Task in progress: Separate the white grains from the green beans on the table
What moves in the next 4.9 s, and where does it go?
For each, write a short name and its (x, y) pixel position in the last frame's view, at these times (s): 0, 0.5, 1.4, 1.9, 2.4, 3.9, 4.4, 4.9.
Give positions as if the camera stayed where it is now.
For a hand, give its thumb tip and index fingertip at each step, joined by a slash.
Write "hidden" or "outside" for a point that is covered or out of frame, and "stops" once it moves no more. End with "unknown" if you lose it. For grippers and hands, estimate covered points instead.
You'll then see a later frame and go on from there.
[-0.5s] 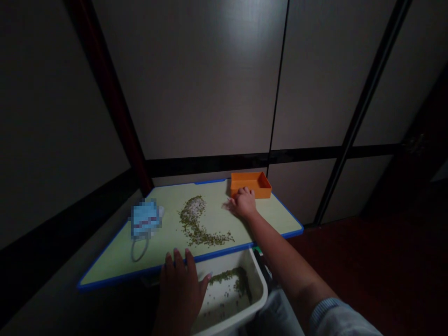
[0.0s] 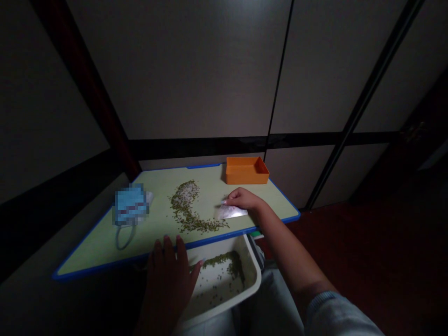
clear plastic scraper card: (230, 210) (226, 208) (232, 207) (234, 205) (236, 207) (238, 222) stops
right hand: (220, 202)/(235, 205) (219, 203)/(231, 206) (225, 202)/(239, 202) (230, 200)/(241, 202) (236, 202)/(247, 206) (229, 217)/(245, 215) stops

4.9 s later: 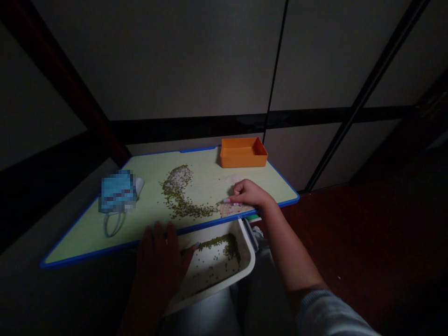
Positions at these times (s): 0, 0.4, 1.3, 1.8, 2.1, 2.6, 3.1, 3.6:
clear plastic scraper card: (232, 207) (231, 207) (232, 204) (229, 204) (231, 207) (230, 205) (230, 203) (228, 199)
right hand: (224, 202)/(242, 199) (221, 202)/(240, 200) (223, 198)/(241, 197) (223, 199)/(240, 199) (222, 201)/(240, 200) (223, 199)/(239, 199) (224, 196)/(238, 198) (225, 192)/(237, 197)

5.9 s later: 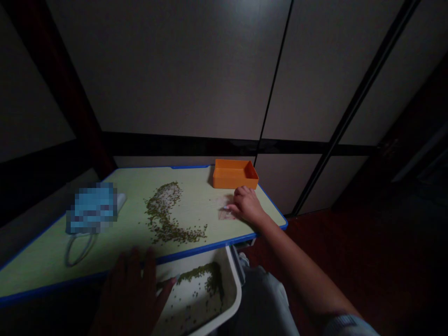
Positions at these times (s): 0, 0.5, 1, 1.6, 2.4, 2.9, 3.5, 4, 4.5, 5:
clear plastic scraper card: (227, 213) (225, 199) (219, 201) (214, 191) (206, 197) (204, 200) (205, 199) (201, 219) (214, 227) (224, 224)
right hand: (227, 207)/(233, 206) (226, 193)/(232, 194) (219, 196)/(225, 200) (214, 184)/(220, 188) (208, 190)/(214, 194) (209, 191)/(213, 198) (206, 191)/(213, 194) (196, 213)/(204, 211) (208, 222)/(218, 221) (221, 215)/(236, 220)

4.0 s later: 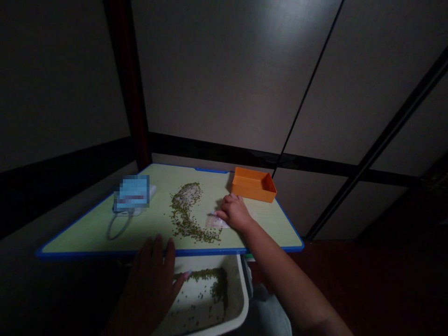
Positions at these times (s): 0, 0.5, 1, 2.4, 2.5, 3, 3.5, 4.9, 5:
clear plastic scraper card: (216, 221) (228, 232) (239, 230) (233, 238) (232, 239) (228, 238) (231, 240) (226, 239) (226, 239)
left hand: (182, 269)/(171, 243) (183, 267)/(171, 244) (185, 266)/(170, 244) (191, 271)/(172, 244) stops
right hand: (213, 215)/(220, 214) (222, 226)/(232, 226) (237, 221)/(251, 229) (228, 228)/(245, 234) (227, 228)/(244, 234) (224, 228)/(240, 236) (226, 229)/(242, 236) (225, 228)/(239, 238) (225, 228)/(238, 239)

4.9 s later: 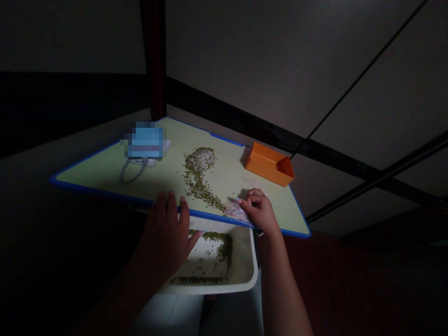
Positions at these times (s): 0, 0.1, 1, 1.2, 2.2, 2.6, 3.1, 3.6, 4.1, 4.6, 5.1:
clear plastic scraper card: (236, 210) (236, 210) (236, 209) (236, 209) (233, 212) (243, 197) (254, 191) (254, 194) (254, 194) (253, 199) (251, 192)
left hand: (197, 229)/(184, 200) (198, 229)/(184, 200) (197, 229)/(184, 200) (197, 229)/(183, 201) (197, 230)/(184, 201) (196, 229)/(182, 200) (193, 225)/(182, 197) (192, 225)/(183, 197) (189, 225)/(183, 196) (187, 229)/(181, 197) (184, 232)/(176, 199)
right hand: (237, 199)/(248, 212) (237, 199)/(248, 212) (236, 200)/(248, 213) (237, 199)/(248, 213) (231, 200)/(243, 212) (250, 188)/(255, 205) (266, 183)/(260, 198) (266, 179)/(261, 196) (269, 180)/(261, 197) (269, 184)/(260, 200) (261, 183)/(251, 198)

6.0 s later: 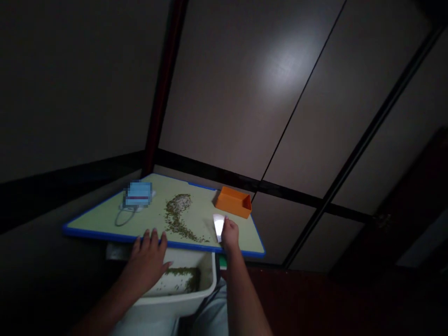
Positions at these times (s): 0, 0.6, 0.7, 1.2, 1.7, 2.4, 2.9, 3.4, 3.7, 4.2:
clear plastic scraper card: (219, 227) (237, 219) (237, 219) (238, 219) (229, 222) (206, 232) (203, 227) (156, 196) (148, 194) (215, 221)
right hand: (228, 213)/(229, 228) (242, 212)/(237, 226) (243, 213)/(238, 225) (243, 212)/(237, 223) (235, 213)/(232, 225) (209, 227)/(210, 231) (209, 218)/(208, 225) (161, 184)/(158, 195) (152, 182)/(152, 195) (219, 208)/(220, 220)

